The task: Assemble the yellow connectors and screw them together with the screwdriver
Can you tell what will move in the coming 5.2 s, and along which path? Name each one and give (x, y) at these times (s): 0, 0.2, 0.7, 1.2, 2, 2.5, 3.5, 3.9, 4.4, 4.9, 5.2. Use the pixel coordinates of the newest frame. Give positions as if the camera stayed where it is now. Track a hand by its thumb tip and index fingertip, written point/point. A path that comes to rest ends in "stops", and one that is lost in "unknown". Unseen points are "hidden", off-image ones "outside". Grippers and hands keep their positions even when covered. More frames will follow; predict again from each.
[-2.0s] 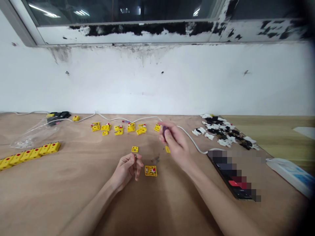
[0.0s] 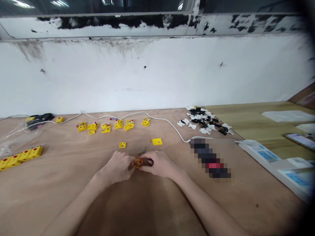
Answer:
left hand: (132, 165)/(133, 168) (133, 165)/(135, 168) (134, 163)/(134, 164) (133, 164)/(134, 167) (135, 165)/(135, 167) (137, 165)/(138, 166) (137, 161)/(139, 163) (134, 168)/(134, 169) (135, 163)/(136, 166) (131, 165)/(129, 170) (133, 165)/(131, 170)
right hand: (141, 169)/(140, 162) (141, 169)/(140, 162) (141, 168)/(140, 162) (141, 169)/(140, 162) (141, 168)/(140, 162) (141, 168)/(140, 162) (141, 161)/(134, 160) (137, 165)/(134, 162) (139, 164)/(136, 158) (141, 169)/(139, 161) (140, 169)/(139, 162)

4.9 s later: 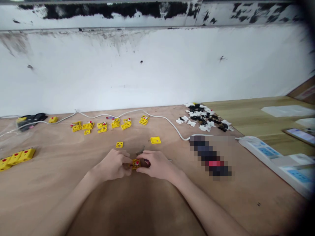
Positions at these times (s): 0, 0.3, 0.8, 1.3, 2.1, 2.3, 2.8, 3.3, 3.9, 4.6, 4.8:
small purple and red screwdriver: (147, 163) (147, 163) (147, 163) (146, 163) (145, 165) (145, 164) (150, 144) (139, 157) (124, 158) stops
left hand: (129, 166)/(126, 171) (130, 166)/(129, 171) (131, 167)/(133, 170) (131, 166)/(131, 170) (132, 167)/(134, 169) (132, 167)/(136, 168) (132, 167)/(135, 168) (130, 171)/(135, 170) stops
right hand: (138, 170)/(136, 162) (138, 169)/(136, 162) (139, 169)/(136, 162) (137, 169)/(136, 162) (137, 169)/(136, 162) (136, 170)/(136, 162) (151, 144)/(144, 140) (143, 156)/(140, 152) (135, 158)/(125, 153) (132, 161)/(120, 153) (133, 162)/(116, 156)

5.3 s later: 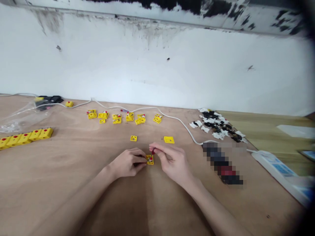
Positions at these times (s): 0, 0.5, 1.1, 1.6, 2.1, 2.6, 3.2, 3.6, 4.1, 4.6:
open yellow connector body with red button: (149, 159) (149, 160) (150, 164) (150, 167) stops
small purple and red screwdriver: (154, 151) (172, 144) (172, 146) stops
left hand: (146, 165)/(149, 166) (147, 165)/(152, 164) (144, 169)/(150, 162) (146, 158)/(150, 151) (147, 161)/(150, 160) (149, 164)/(151, 167) (149, 163)/(152, 167) (149, 163)/(151, 167) (149, 164)/(151, 166) (150, 164)/(152, 165)
right hand: (159, 150)/(150, 149) (167, 144)/(164, 140) (155, 151)/(152, 149) (154, 152)/(152, 148) (156, 159)/(152, 158) (158, 163)/(154, 166) (158, 164)/(154, 167) stops

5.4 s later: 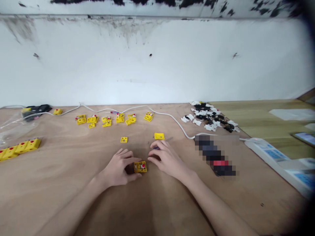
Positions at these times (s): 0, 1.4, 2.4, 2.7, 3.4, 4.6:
open yellow connector body with red button: (140, 167) (136, 161) (135, 161) (135, 162) (135, 162) (140, 160)
left hand: (141, 175)/(142, 162) (138, 164)/(141, 157) (138, 167)/(142, 159) (138, 167)/(141, 159) (138, 167)/(140, 158) (139, 170)/(141, 156)
right hand: (150, 157)/(150, 157) (145, 161)/(142, 162) (146, 162)/(139, 165) (146, 163)/(138, 165) (151, 155)/(147, 154) (144, 170)/(140, 159)

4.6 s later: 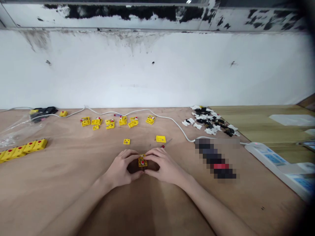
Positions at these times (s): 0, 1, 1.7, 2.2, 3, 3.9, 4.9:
left hand: (141, 171)/(143, 158) (138, 170)/(145, 158) (141, 165)/(144, 158) (140, 164)/(141, 155) (139, 170)/(143, 157) stops
right hand: (146, 171)/(143, 160) (147, 170)/(145, 163) (146, 169)/(145, 163) (146, 170)/(145, 163) (146, 172)/(142, 161) (151, 163)/(149, 165) (152, 165)/(144, 167)

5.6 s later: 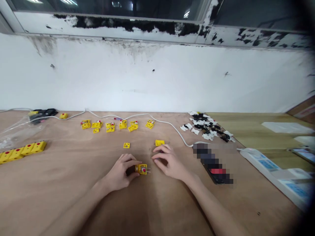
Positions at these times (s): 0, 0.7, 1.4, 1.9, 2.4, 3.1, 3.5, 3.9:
left hand: (138, 174)/(143, 165) (139, 174)/(144, 166) (140, 166)/(142, 167) (141, 166)/(143, 169) (141, 167)/(143, 169) (142, 172)/(145, 163) stops
right hand: (156, 159)/(152, 160) (151, 165)/(149, 167) (150, 166)/(149, 170) (149, 166)/(148, 171) (152, 164)/(147, 163) (161, 149)/(156, 144) (158, 153)/(155, 148) (152, 168)/(149, 168)

